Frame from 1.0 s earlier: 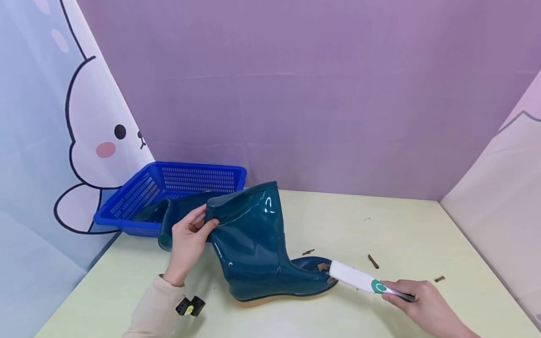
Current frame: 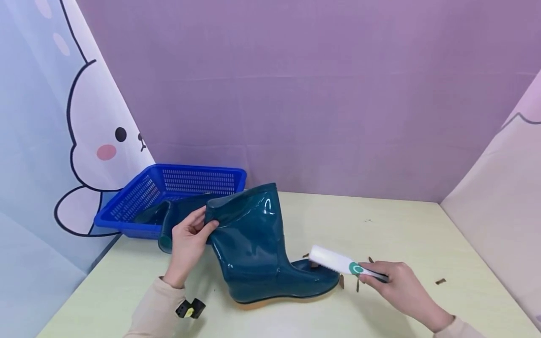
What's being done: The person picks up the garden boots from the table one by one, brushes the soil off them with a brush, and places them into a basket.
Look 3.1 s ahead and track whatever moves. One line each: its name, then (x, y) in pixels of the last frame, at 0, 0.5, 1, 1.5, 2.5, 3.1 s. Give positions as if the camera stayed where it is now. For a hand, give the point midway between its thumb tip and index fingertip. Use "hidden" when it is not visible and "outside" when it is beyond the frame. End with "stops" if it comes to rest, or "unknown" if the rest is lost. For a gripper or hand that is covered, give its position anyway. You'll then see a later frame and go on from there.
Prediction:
teal rubber boot: (258, 255) (257, 258) (257, 259) (258, 258) (279, 246) (264, 247)
white and green shoe brush: (347, 266) (346, 270) (359, 268) (342, 259) (370, 267) (366, 263)
left hand: (213, 214) (214, 216) (213, 217) (213, 217) (253, 191) (248, 180)
right hand: (358, 273) (356, 276) (370, 274) (352, 267) (380, 275) (375, 272)

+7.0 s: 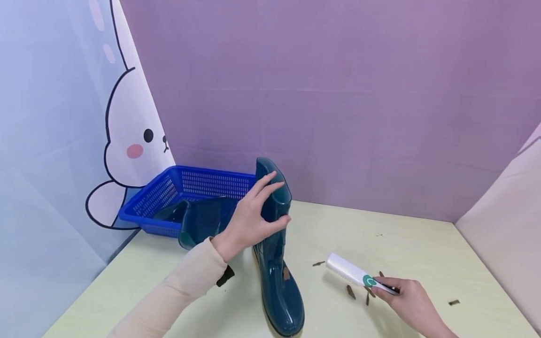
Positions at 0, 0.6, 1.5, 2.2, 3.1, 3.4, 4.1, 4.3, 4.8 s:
teal rubber boot: (272, 253) (272, 251) (258, 247) stops
white and green shoe brush: (361, 277) (361, 276) (331, 261) (320, 254) (282, 218) (277, 225) (279, 232) (283, 234) (290, 237)
left hand: (285, 201) (282, 197) (215, 210) (216, 219) (207, 220) (207, 221) (205, 224) stops
right hand: (370, 284) (369, 283) (339, 271) (327, 263) (289, 229) (283, 235) (286, 242) (288, 243) (296, 246)

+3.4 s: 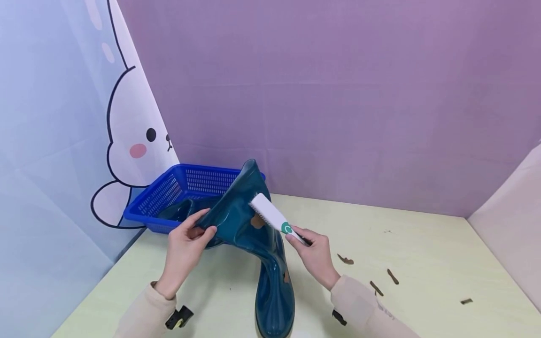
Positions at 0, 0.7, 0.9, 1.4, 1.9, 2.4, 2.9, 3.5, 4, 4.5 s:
white and green shoe brush: (281, 223) (283, 230) (287, 231) (294, 235) (276, 223) (284, 232) (291, 232) (277, 232) (283, 237) (287, 238)
right hand: (287, 233) (290, 239) (293, 241) (300, 243) (283, 234) (291, 241) (298, 242) (283, 241) (289, 246) (294, 247)

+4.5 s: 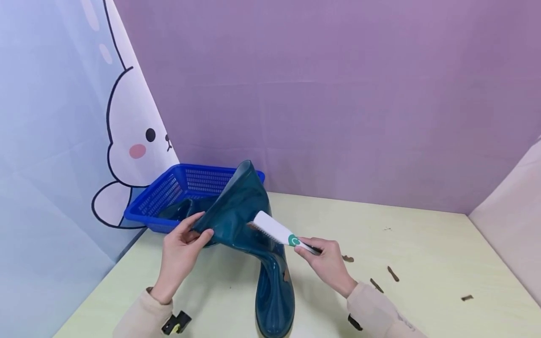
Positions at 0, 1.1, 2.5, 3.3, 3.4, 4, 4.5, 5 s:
white and green shoe brush: (287, 237) (285, 236) (284, 233) (288, 239) (288, 239) (298, 241) (288, 238) (297, 247)
right hand: (294, 245) (292, 245) (291, 242) (295, 247) (296, 248) (305, 250) (296, 246) (303, 255)

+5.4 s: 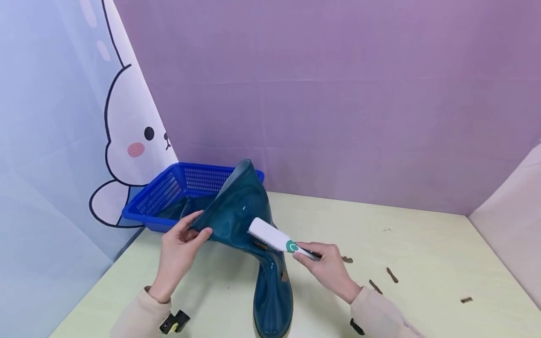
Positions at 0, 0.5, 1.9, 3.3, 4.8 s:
white and green shoe brush: (283, 242) (291, 251) (304, 253) (309, 256) (320, 273)
right hand: (291, 251) (299, 260) (311, 262) (316, 266) (329, 281)

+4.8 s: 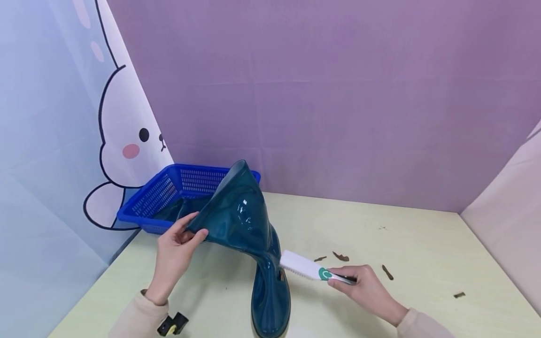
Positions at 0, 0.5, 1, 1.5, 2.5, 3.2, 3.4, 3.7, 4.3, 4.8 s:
white and green shoe brush: (317, 271) (318, 276) (322, 272) (316, 277) (311, 271) (325, 277) (323, 268) (315, 273) (328, 275) (340, 256)
left hand: (200, 223) (201, 222) (201, 222) (203, 221) (204, 222) (202, 219) (202, 219) (201, 219) (204, 218) (211, 215)
right hand: (325, 280) (327, 285) (330, 282) (325, 286) (320, 280) (334, 285) (331, 278) (324, 282) (337, 284) (348, 266)

